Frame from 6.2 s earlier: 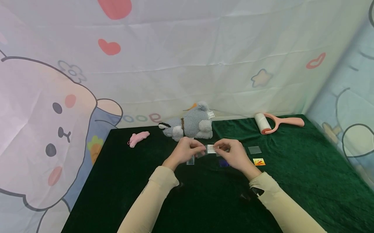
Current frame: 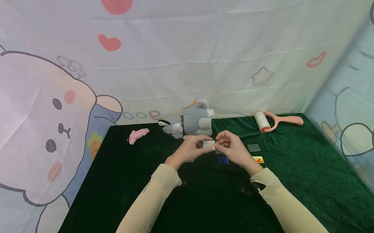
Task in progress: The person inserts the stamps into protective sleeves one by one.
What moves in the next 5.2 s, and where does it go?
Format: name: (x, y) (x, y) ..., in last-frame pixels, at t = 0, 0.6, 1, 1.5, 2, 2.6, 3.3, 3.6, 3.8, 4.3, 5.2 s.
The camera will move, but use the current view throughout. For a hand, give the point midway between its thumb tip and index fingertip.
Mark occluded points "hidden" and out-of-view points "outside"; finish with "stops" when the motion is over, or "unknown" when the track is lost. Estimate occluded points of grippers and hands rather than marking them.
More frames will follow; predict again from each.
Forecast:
white stamp: (209, 145) (211, 148) (211, 147) (207, 149) (203, 151) (203, 154) (203, 155) (203, 155) stops
clear plastic sleeve: (208, 145) (210, 148) (211, 148) (207, 151) (203, 153) (203, 155) (203, 155) (203, 156) stops
left hand: (210, 143) (207, 144) (207, 144) (202, 147) (198, 149) (198, 152) (197, 152) (198, 151) (198, 150) (205, 147) (210, 147)
right hand: (213, 140) (213, 139) (214, 139) (216, 139) (215, 139) (215, 139) (215, 140) (215, 140) (216, 140) (219, 145) (220, 154)

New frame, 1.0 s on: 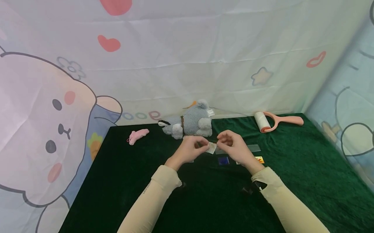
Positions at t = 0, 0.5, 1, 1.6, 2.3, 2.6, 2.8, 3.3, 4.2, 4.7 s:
white stamp: (211, 148) (206, 150) (203, 152) (203, 155) (202, 155) stops
clear plastic sleeve: (211, 148) (206, 151) (203, 153) (203, 155) (203, 156) (203, 156) stops
left hand: (207, 144) (202, 147) (198, 150) (198, 152) (197, 152) (197, 152) (198, 150) (205, 148) (210, 147) (212, 147)
right hand: (214, 139) (216, 140) (215, 140) (215, 139) (215, 140) (215, 140) (216, 141) (219, 145) (220, 154) (220, 156)

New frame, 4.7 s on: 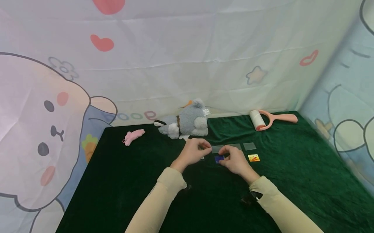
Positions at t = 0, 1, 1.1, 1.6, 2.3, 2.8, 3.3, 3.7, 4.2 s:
dark blue stamp: (220, 159) (220, 158) (220, 158) (225, 155) (226, 153) (225, 152) (225, 148) (223, 147) (218, 144)
clear plastic sleeve: (217, 149) (217, 149) (217, 149) (218, 149) (217, 149) (216, 150) (212, 146) stops
right hand: (216, 155) (217, 152) (217, 153) (222, 150) (223, 148) (223, 148) (221, 145) (220, 144) (217, 141)

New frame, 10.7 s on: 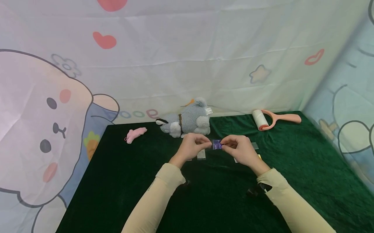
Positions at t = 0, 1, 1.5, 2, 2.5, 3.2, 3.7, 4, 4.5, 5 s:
clear plastic sleeve: (210, 145) (211, 145) (210, 146) (210, 145) (209, 144) (212, 145) (214, 146) (216, 147) stops

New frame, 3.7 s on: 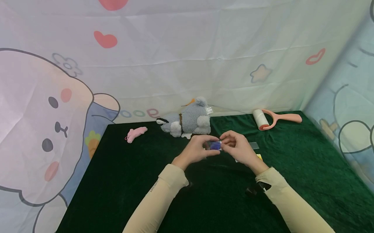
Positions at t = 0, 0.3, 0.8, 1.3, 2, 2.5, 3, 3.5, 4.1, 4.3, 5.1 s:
clear plastic sleeve: (214, 146) (216, 147) (218, 147) (217, 147) (216, 151) stops
left hand: (216, 144) (214, 142) (214, 144) (212, 143) (210, 147) (210, 149) (209, 149) (209, 149) (210, 147) (210, 147) (220, 148)
right hand: (217, 140) (218, 141) (218, 141) (220, 140) (221, 140) (221, 140) (221, 140) (222, 140) (229, 142) (233, 146) (237, 150)

